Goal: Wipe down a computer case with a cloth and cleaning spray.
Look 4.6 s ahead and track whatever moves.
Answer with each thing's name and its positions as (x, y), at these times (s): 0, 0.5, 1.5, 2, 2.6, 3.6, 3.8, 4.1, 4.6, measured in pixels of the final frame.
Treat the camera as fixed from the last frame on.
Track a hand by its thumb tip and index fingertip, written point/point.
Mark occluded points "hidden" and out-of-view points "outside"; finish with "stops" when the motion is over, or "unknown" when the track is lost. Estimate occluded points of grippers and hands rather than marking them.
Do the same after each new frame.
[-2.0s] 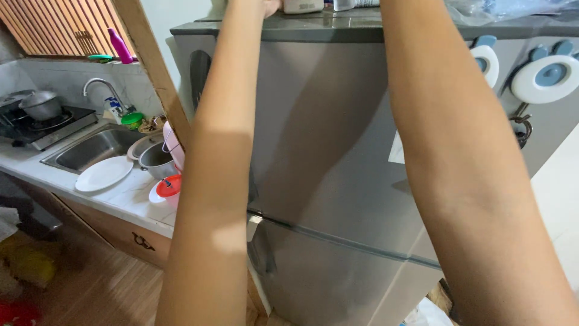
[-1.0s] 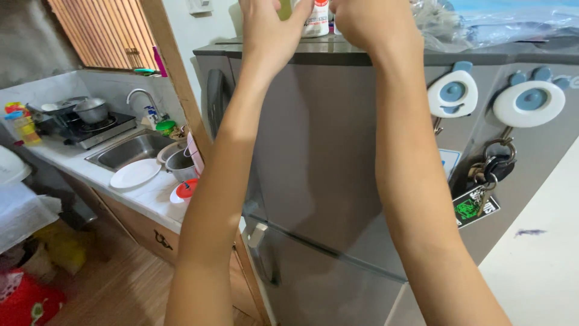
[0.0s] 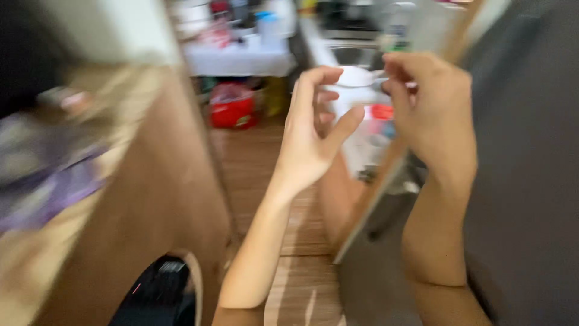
small white-capped bottle: (65, 100) (51, 96) (33, 92) (191, 91) outside outside outside outside outside
left hand: (359, 113)/(337, 72) (142, 197)/(84, 182) (29, 199)/outside (193, 105)/(134, 69) (539, 116)/(538, 56) outside outside outside outside
right hand: (387, 77)/(388, 54) (47, 128)/outside (45, 107)/(19, 75) (200, 103)/(183, 69) (566, 112)/outside outside outside outside outside

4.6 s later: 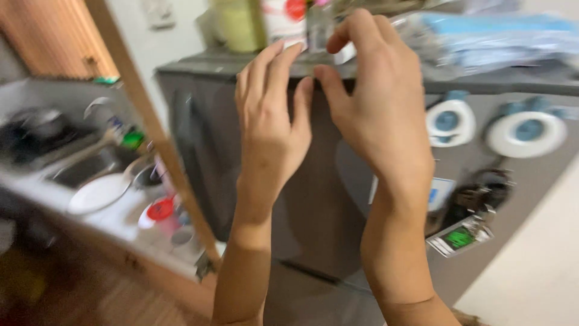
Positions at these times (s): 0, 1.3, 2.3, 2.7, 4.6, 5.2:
small white-capped bottle: (343, 54) (303, 26) (305, 24) (293, 20) hidden hidden
left hand: (305, 81)/(296, 49) (318, 22)/(307, 8) (310, 4)/(312, 1) (311, 3)/outside unknown
right hand: (320, 69)/(342, 46) (334, 59)/(333, 49) (318, 23)/(317, 10) (315, 21)/(315, 11) unknown

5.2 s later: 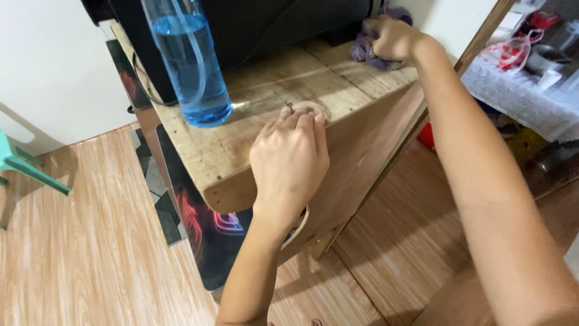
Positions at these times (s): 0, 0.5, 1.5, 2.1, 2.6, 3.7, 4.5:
purple patterned cloth: (373, 45) (372, 64) (320, 72) (381, 58) (361, 45) (349, 73) (335, 77)
left hand: (319, 115)/(308, 123) (326, 108)/(312, 121) (324, 100)/(307, 78) (324, 98)/(303, 74) (321, 83)/(307, 84) (329, 67)/(297, 18) (260, 62)/(241, 25)
right hand: (374, 41)/(364, 20) (371, 75)/(360, 66) (334, 94)/(306, 79) (391, 51)/(382, 27) (358, 30)/(358, 11) (368, 65)/(343, 53) (343, 70)/(321, 57)

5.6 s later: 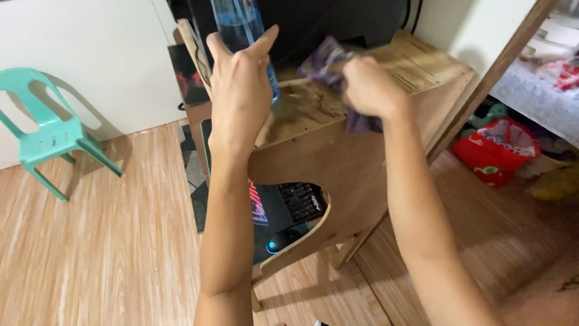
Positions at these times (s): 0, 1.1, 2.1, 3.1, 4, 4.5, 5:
purple patterned cloth: (337, 80) (369, 91) (327, 75) (347, 93) (418, 84) stops
blue spray bottle: (241, 25) (350, 5) (440, 12) (451, 51) stops
left hand: (259, 60)/(268, 24) (346, 37)/outside (383, 79)/(390, 63) (294, 99)/(308, 66) (282, 101)/(278, 112) (274, 115)/(272, 123) (269, 130)/(269, 130)
right hand: (351, 86)/(330, 66) (381, 45)/(373, 4) outside (350, 87)/(342, 58) (334, 84)/(320, 66) (295, 70)/(294, 52) (296, 74)/(289, 56)

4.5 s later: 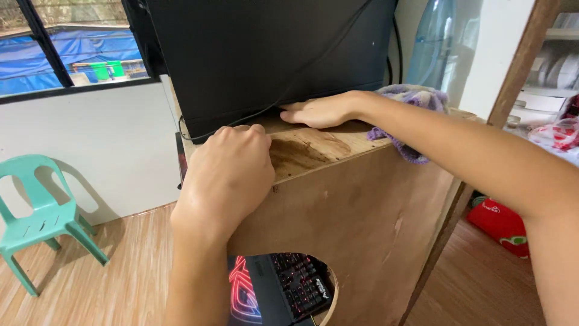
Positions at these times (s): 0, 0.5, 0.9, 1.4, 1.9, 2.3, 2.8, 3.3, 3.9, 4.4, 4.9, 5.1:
purple patterned cloth: (409, 113) (409, 113) (409, 113) (409, 113) (409, 113) (409, 113) (329, 97) (420, 298) outside hidden hidden hidden
short dark pencil: hidden hidden (298, 119) (309, 121) (318, 119) (348, 93) (393, 105) outside hidden hidden hidden hidden
left hand: (255, 149)/(255, 160) (250, 166)/(252, 168) (252, 159)/(257, 161) (290, 159)/(269, 138) (309, 143)/(291, 114) (327, 122)/(306, 101) (342, 158)/(323, 81) (388, 275)/(418, 243) outside unknown
right hand: (284, 118)/(285, 107) (286, 124)/(281, 112) (320, 127)/(308, 112) (333, 126)/(310, 113) (326, 117)/(324, 113) (356, 99)/(360, 93) (367, 102)/(373, 102) (511, 284)/(485, 281) unknown

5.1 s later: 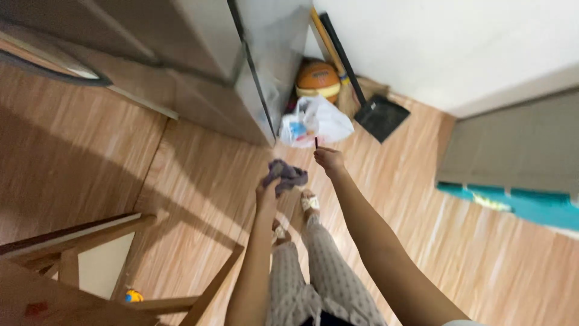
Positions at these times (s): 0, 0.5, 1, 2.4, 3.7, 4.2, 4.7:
purple patterned cloth: (285, 176) (287, 149) (276, 143) (27, 259) outside outside outside
short dark pencil: (317, 144) (294, 114) hidden hidden hidden hidden hidden
left hand: (278, 175)/(275, 170) (284, 150)/(281, 148) (257, 162)/(254, 156) outside outside outside outside
right hand: (318, 146)/(316, 145) (297, 143)/(293, 135) (294, 133)/(288, 135) outside outside outside outside

